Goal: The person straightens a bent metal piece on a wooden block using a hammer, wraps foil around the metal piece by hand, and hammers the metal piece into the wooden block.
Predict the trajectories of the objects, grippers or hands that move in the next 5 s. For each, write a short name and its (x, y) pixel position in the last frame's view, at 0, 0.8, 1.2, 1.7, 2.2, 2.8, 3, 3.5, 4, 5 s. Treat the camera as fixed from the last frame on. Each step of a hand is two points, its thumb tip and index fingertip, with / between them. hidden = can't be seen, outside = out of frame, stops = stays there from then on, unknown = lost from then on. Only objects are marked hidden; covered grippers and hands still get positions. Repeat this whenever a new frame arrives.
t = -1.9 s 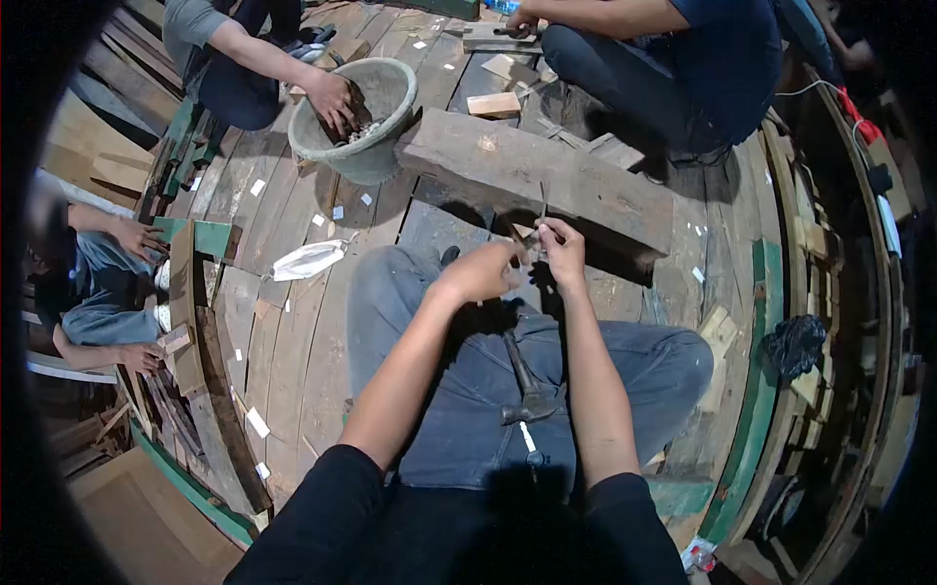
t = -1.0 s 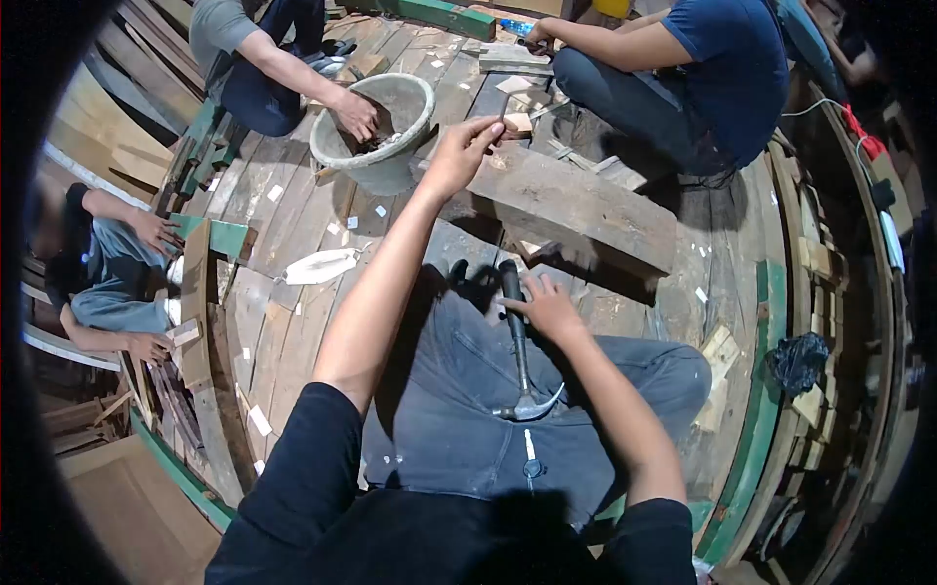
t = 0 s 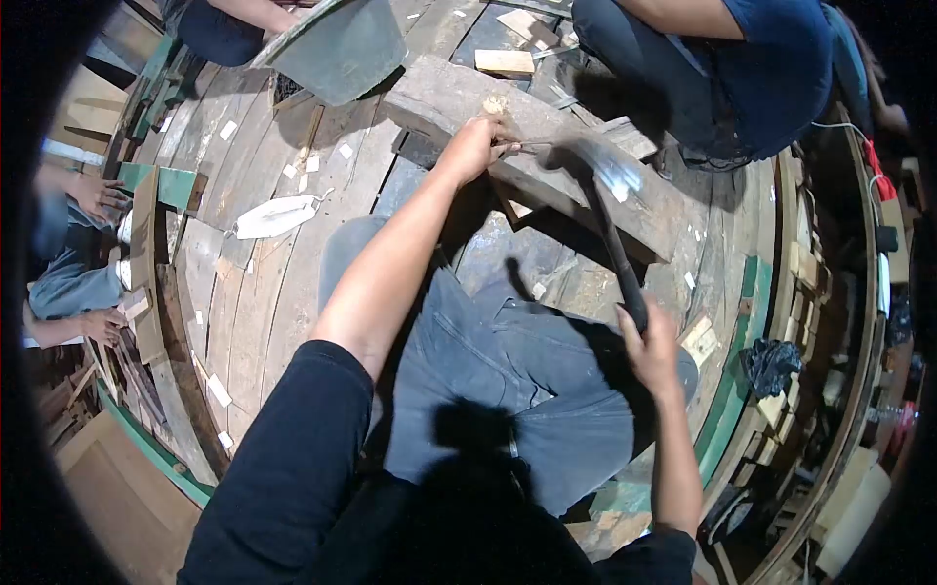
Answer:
black claw hammer: (611, 238) (624, 181) (627, 181) (584, 193) (603, 180) (597, 176) (589, 177) (607, 173) (587, 183) (614, 171)
right hand: (618, 314)/(628, 303) (616, 258)/(626, 248) (613, 261)/(625, 248) (587, 263)/(602, 249) (602, 252)/(615, 240) (599, 253)/(631, 199) (600, 255)/(619, 202) (607, 251)/(634, 195) (595, 259)/(611, 204) (613, 246)/(641, 193)

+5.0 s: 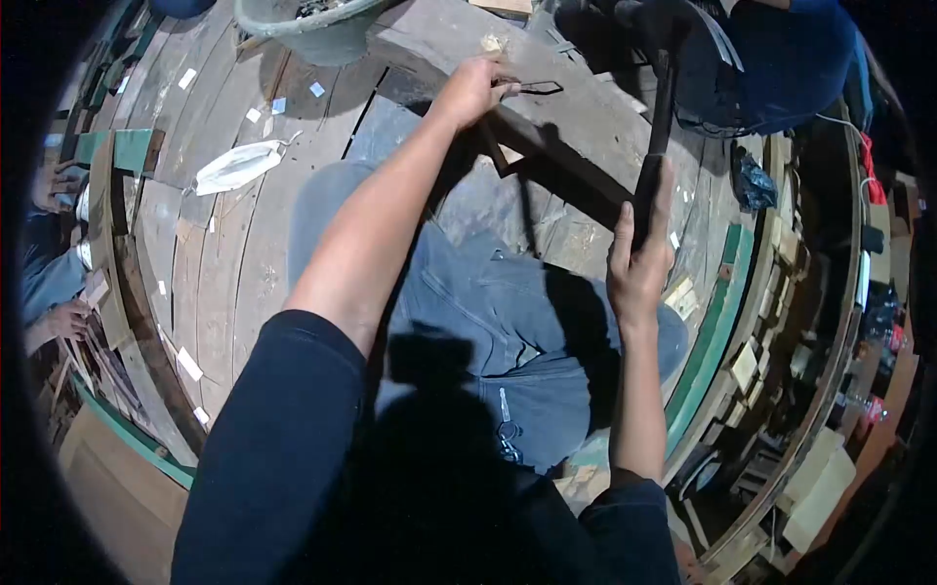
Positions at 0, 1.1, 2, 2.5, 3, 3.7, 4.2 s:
black claw hammer: (659, 135) (649, 136) (617, 192) (611, 195) (607, 192) (615, 194) (610, 174)
thin bent metal piece: (533, 83) (535, 83) (563, 53) (573, 90) (551, 91) (541, 92) (541, 95)
left hand: (518, 88)/(516, 77) (520, 92)/(518, 81) (543, 74)/(538, 70) (564, 113)/(572, 108) (546, 90)/(540, 77) (534, 93)/(535, 79) (527, 94)/(523, 87)
right hand: (630, 209)/(672, 160) (620, 212)/(660, 161) (615, 216)/(599, 223) (597, 217)/(587, 216) (595, 212)/(593, 202) (599, 222)/(619, 199) (591, 219)/(614, 181)

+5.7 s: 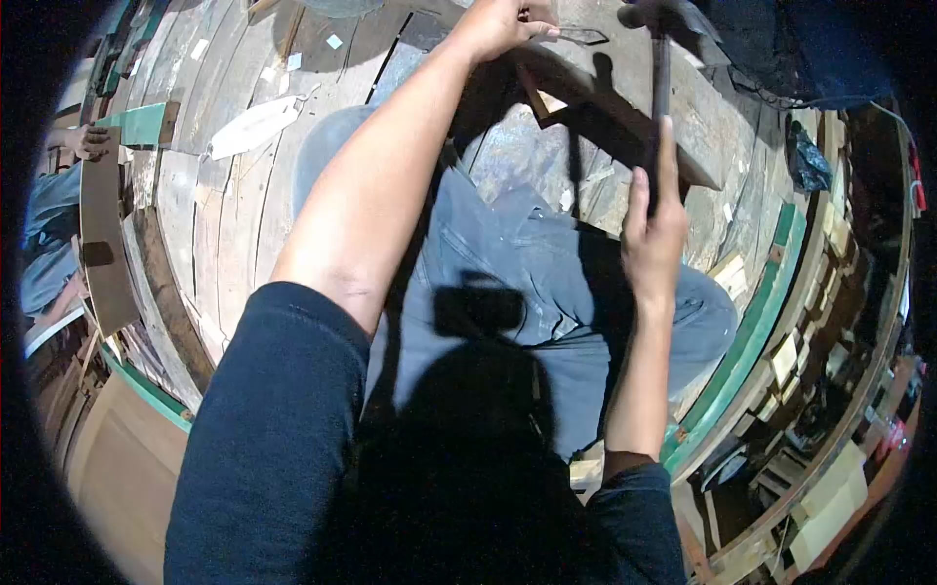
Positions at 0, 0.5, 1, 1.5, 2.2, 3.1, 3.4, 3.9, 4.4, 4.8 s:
black claw hammer: (662, 102) (707, 105) (633, 104) (654, 85) (684, 85) (677, 94) (682, 130) (680, 121) (678, 133) (676, 130)
left hand: (552, 32)/(540, 24) (553, 33)/(542, 28) (557, 32)/(544, 16) (564, 30)/(553, 9) (556, 31)/(545, 18) (562, 28)/(552, 17) (566, 29)/(556, 15) outside outside outside
right hand: (640, 174)/(671, 122) (660, 174)/(707, 122) (617, 173)/(646, 115) (631, 171)/(664, 113) (652, 159)/(694, 104) (642, 167)/(682, 115) (658, 167)/(696, 131) (647, 160)/(695, 133) stops

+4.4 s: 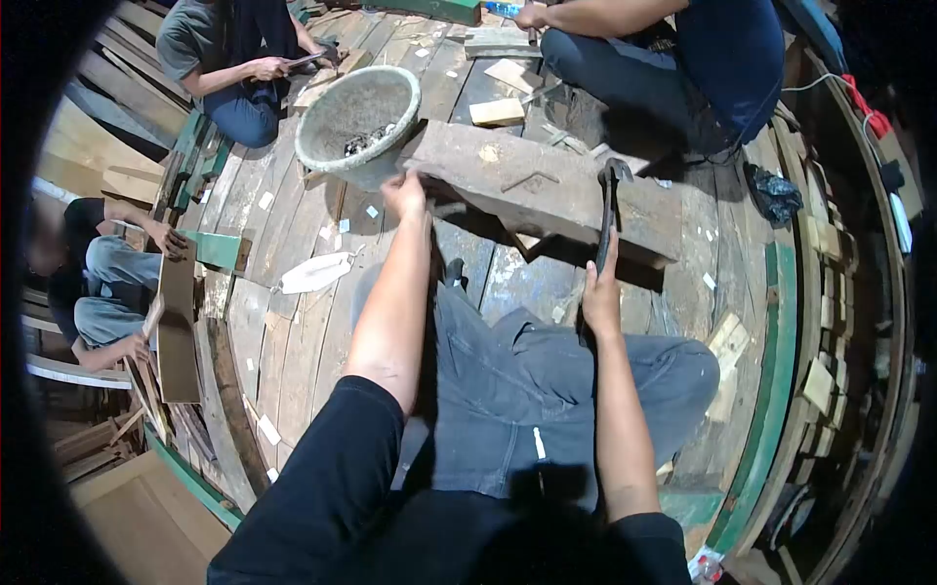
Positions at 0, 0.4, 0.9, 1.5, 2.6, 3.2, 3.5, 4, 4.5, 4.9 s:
black claw hammer: (606, 231) (607, 230) (609, 237) (606, 237) (606, 231) (608, 237) (597, 271) (590, 283) (587, 265) (592, 249)
thin bent metal piece: (530, 177) (530, 177) (530, 177) (540, 201) (535, 181) (536, 196) (541, 196) (536, 194) (538, 205) (538, 205)
left hand: (415, 169)/(400, 176) (437, 157)/(405, 174) (420, 196)/(371, 221) (513, 216)/(520, 194) (519, 190)/(514, 183) (517, 198)/(514, 191) (517, 201)/(514, 192) (514, 202)/(512, 192) (517, 212)/(514, 204) (515, 209)/(514, 201)
right hand: (591, 263)/(619, 229) (593, 263)/(620, 229) (595, 260)/(624, 239) (592, 262)/(616, 238) (590, 260)/(609, 240) (592, 264)/(594, 277) (590, 300)/(585, 317) (582, 307)/(574, 322) (572, 307)/(572, 322) (570, 303)/(573, 310)

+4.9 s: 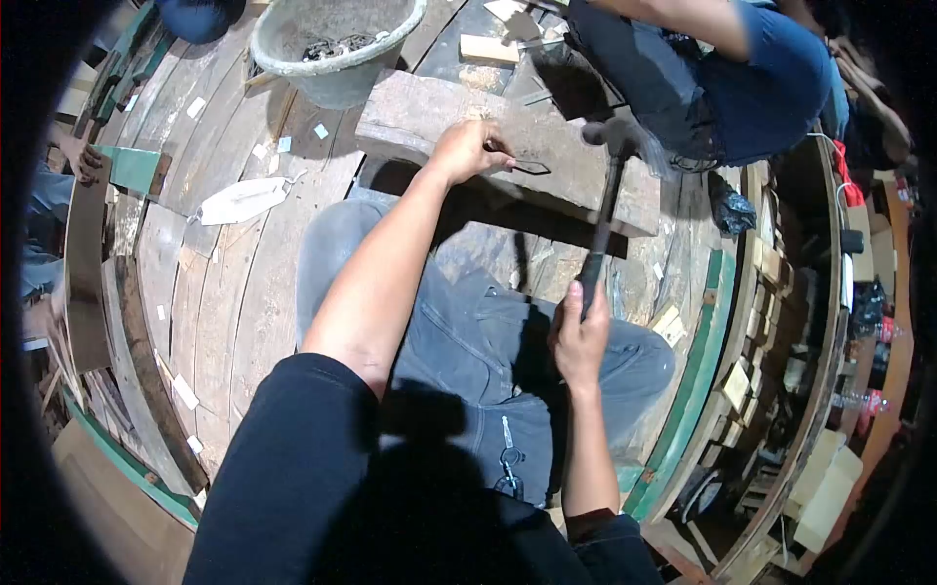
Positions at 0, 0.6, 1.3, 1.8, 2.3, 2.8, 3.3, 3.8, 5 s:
black claw hammer: (600, 234) (597, 237) (579, 249) (580, 227) (585, 238) (595, 236) (588, 235) (596, 237) (579, 278)
thin bent metal piece: (526, 162) (526, 163) (528, 160) (524, 161) (525, 161) (525, 165) (527, 162) (528, 163) (534, 137)
right hand: (569, 288)/(564, 293) (569, 285)/(567, 288) (603, 211)/(572, 217) (600, 196)/(577, 229) (584, 203)/(576, 231) (595, 202)/(585, 227) (586, 205)/(578, 226) (594, 201)/(584, 231) (596, 235)/(580, 257)

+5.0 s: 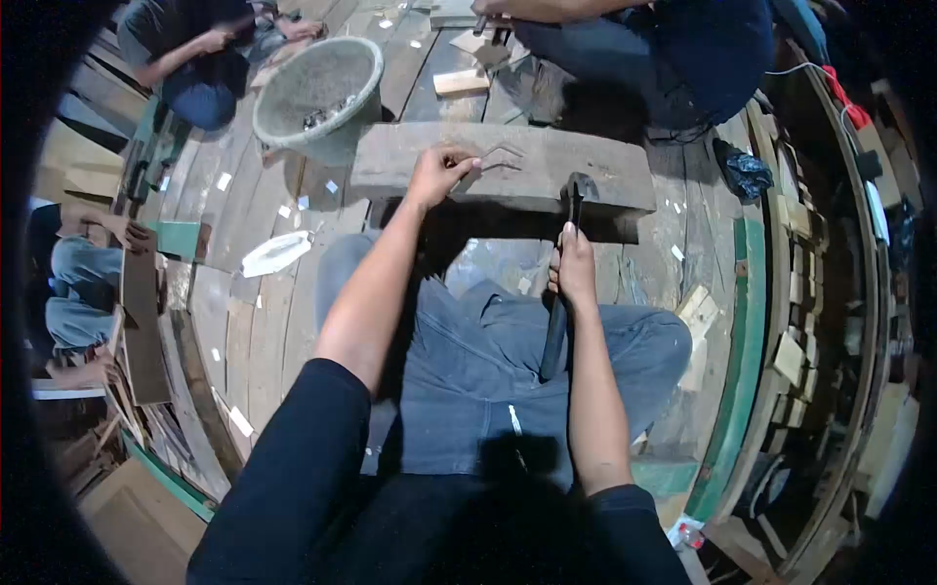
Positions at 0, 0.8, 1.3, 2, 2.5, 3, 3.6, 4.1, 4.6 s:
black claw hammer: (565, 268) (567, 273) (515, 258) (529, 241) (548, 251) (649, 267) (549, 215) (603, 214) (602, 218)
thin bent metal piece: (495, 149) (349, 142) (379, 146) (401, 171) (417, 163) stops
left hand: (479, 163)/(475, 162) (349, 155)/(360, 155) (375, 158)/(377, 161) (388, 172)/(400, 185) (402, 172)/(389, 196) stops
right hand: (571, 223)/(562, 247) (554, 252)/(564, 254) (503, 239)/(511, 202) (519, 221)/(518, 242) (561, 219)/(558, 252) (684, 251)/(665, 271) (541, 200)/(536, 213) (614, 188)/(596, 207) (612, 194)/(596, 213)

